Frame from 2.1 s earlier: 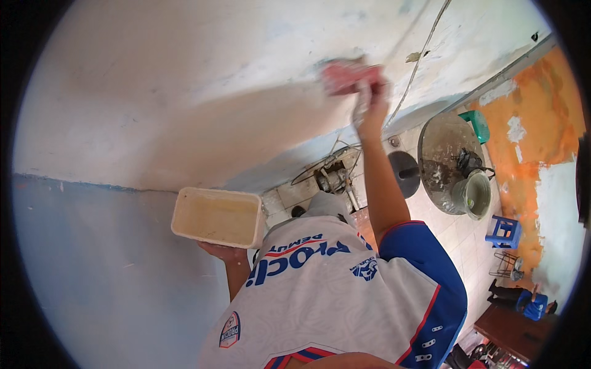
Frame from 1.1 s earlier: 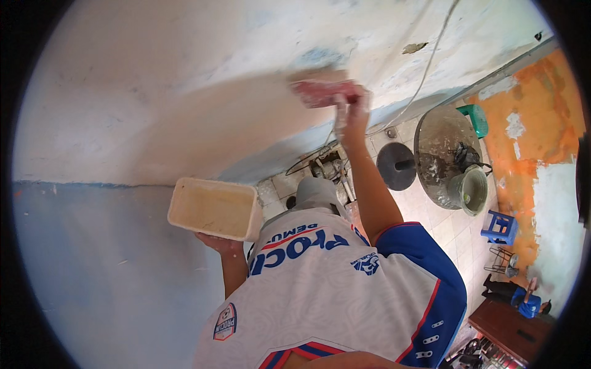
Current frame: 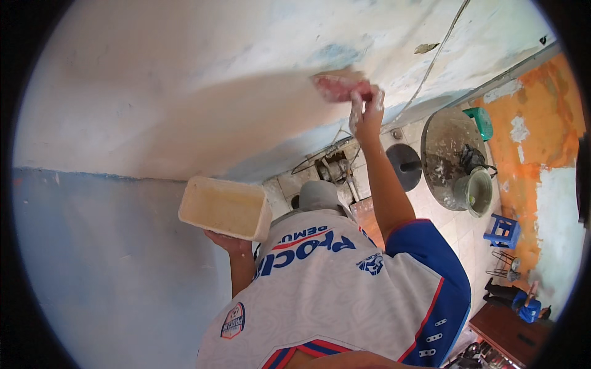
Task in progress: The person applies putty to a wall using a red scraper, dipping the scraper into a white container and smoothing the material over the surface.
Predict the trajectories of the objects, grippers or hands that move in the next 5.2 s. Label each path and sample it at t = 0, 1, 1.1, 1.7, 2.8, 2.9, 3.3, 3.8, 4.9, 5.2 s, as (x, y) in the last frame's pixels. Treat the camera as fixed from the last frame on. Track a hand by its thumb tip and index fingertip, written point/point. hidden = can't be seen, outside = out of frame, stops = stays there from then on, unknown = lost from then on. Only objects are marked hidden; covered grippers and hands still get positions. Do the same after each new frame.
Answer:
red putty scraper: (340, 88) (374, 64) (346, 68) (391, 40) (377, 63) (368, 66) (366, 63) (385, 60) (379, 69) (330, 77)
white plastic putty container: (224, 209) (253, 205) (264, 208) (297, 216) (307, 214) (309, 213) (307, 212) (289, 213) (256, 205) (250, 206)
left hand: (203, 222)/(212, 199) (230, 227)/(231, 197) (242, 235)/(241, 203) (279, 242)/(276, 214) (290, 243)/(285, 214) (290, 241)/(286, 212) (288, 242)/(284, 213) (265, 241)/(262, 209) (225, 223)/(235, 196) (218, 220)/(230, 195)
right hand: (360, 91)/(366, 86) (386, 72)/(391, 64) (371, 73)/(373, 64) (407, 50)/(407, 38) (392, 64)/(392, 56) (381, 70)/(383, 59) (379, 66)/(380, 57) (401, 68)/(401, 60) (393, 79)/(392, 74) (354, 78)/(352, 71)

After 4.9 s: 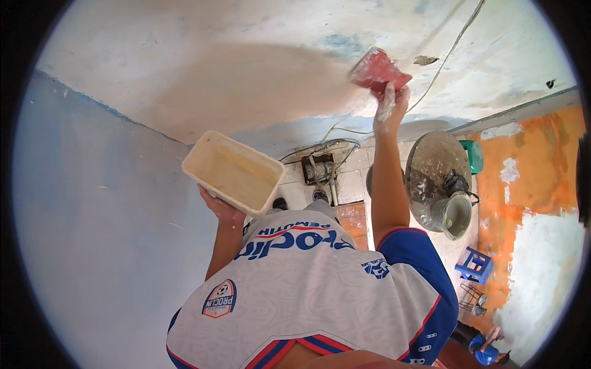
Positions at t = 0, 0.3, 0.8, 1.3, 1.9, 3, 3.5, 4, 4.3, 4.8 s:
red putty scraper: (377, 71) (330, 68) (355, 56) (333, 65) (337, 65) (335, 61) (368, 51) (341, 62) (351, 60) (364, 54)
white plastic putty container: (234, 173) (228, 173) (225, 173) (221, 173) (219, 172) (222, 176) (216, 171) (220, 166) (223, 164) (225, 161)
right hand: (388, 82)/(388, 78) (351, 72)/(351, 67) (372, 65)/(373, 59) (354, 72)/(354, 68) (355, 76)/(358, 70) (358, 66)/(361, 60) (384, 62)/(386, 58) (359, 67)/(363, 61) (369, 67)/(370, 62) (379, 63)/(380, 59)

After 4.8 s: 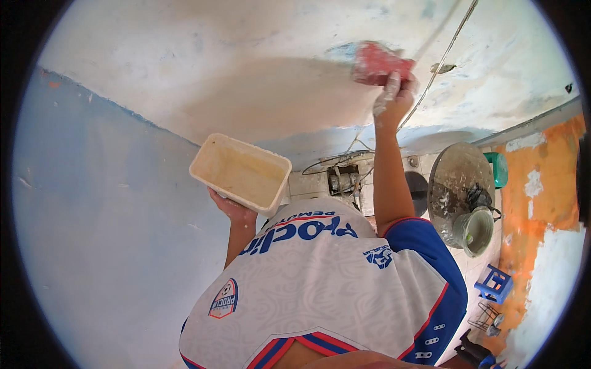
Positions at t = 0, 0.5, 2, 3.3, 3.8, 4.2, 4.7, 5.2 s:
red putty scraper: (380, 65) (355, 101) (229, 178) (236, 169) (241, 165) (248, 162) (305, 145) (373, 84)
right hand: (394, 73)/(396, 69) (385, 119)/(393, 106) (245, 186)/(242, 172) (246, 179)/(247, 169) (253, 180)/(256, 174) (269, 184)/(271, 178) (333, 166)/(333, 161) (390, 90)/(392, 81)

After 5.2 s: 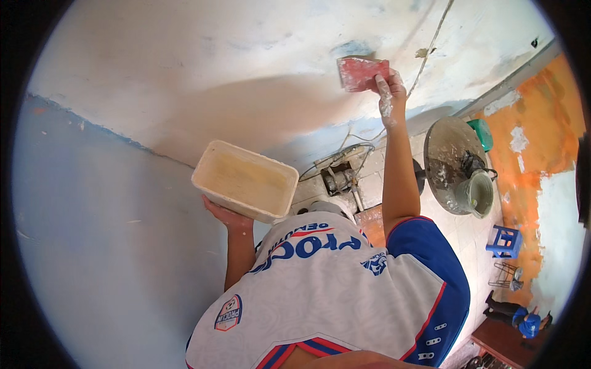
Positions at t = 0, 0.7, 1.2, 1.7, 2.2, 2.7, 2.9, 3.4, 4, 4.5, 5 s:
red putty scraper: (361, 74) (359, 75) (382, 63) (369, 70) (382, 63) (377, 69) (379, 63) (385, 74) (369, 72) (369, 77) (370, 79)
white plastic putty container: (245, 182) (237, 190) (248, 184) (253, 188) (260, 186) (259, 185) (259, 185) (258, 186) (258, 187) (255, 190) (257, 185)
left hand: (203, 192)/(217, 165) (200, 208)/(212, 180) (210, 200)/(221, 172) (219, 206)/(229, 179) (226, 204)/(235, 178) stops
right hand: (378, 76)/(378, 68) (377, 73)/(377, 65) (395, 66)/(396, 61) (386, 70)/(387, 62) (397, 69)/(399, 64) (392, 70)/(393, 65) (395, 64)/(397, 60) (399, 77)/(399, 72) (384, 75)/(385, 71) (382, 78)/(382, 75) (387, 81)/(386, 77)

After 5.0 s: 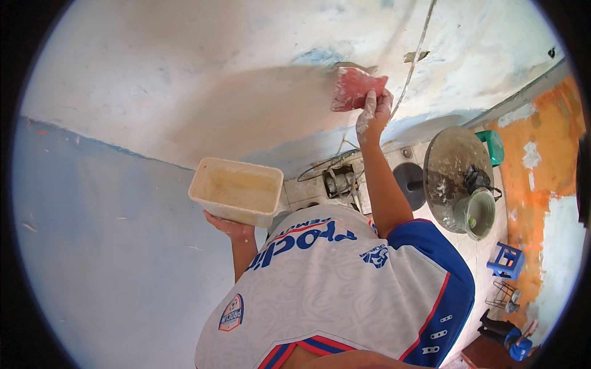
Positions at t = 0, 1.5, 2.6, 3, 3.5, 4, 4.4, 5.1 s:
red putty scraper: (355, 89) (360, 84) (361, 84) (361, 78) (362, 85) (381, 74) (379, 74) (380, 58)
white plastic putty container: (235, 191) (244, 185) (238, 185) (233, 186) (233, 189) (225, 189) (229, 190) (274, 184)
left hand: (204, 209)/(215, 183) (206, 199)/(219, 174) (202, 194)/(217, 173) (199, 195)/(214, 175) (198, 198)/(213, 179) (192, 198)/(207, 178) (195, 199)/(208, 178) (235, 202)/(244, 175)
right hand: (373, 92)/(374, 86) (376, 91)/(377, 88) (377, 89)/(380, 86) (377, 81)/(376, 80) (379, 93)/(381, 88) (398, 82)/(398, 78) (392, 84)/(393, 78) (397, 69)/(396, 64)

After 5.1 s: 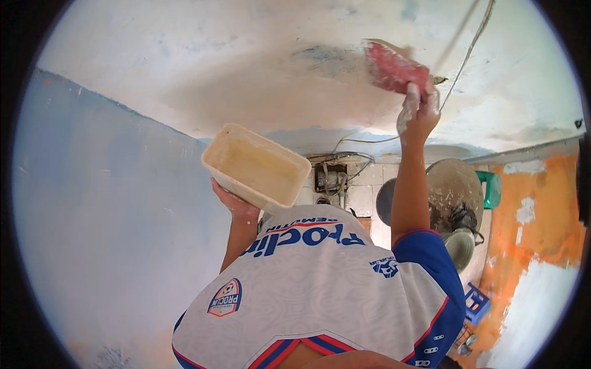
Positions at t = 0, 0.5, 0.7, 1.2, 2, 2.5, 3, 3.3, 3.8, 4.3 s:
red putty scraper: (394, 69) (353, 87) (389, 74) (343, 87) (366, 68) (394, 71) (335, 90) (361, 65) (333, 76) (375, 49)
white plastic putty container: (256, 168) (270, 173) (269, 175) (272, 186) (276, 188) (278, 192) (279, 192) (276, 196) (282, 193) (286, 184)
left hand: (214, 177)/(230, 153) (230, 189)/(242, 164) (230, 191)/(241, 163) (236, 203)/(245, 177) (236, 208)/(246, 179) (239, 213)/(248, 185) (240, 212)/(249, 185) (241, 216)/(249, 189) (243, 213)/(252, 186) (243, 201)/(254, 176)
right hand: (409, 85)/(409, 80) (379, 94)/(378, 87) (404, 92)/(401, 80) (365, 94)/(363, 82) (385, 79)/(389, 70) (404, 88)/(408, 79) (357, 90)/(356, 77) (373, 81)/(372, 70) (357, 90)/(354, 79) (391, 67)/(392, 59)

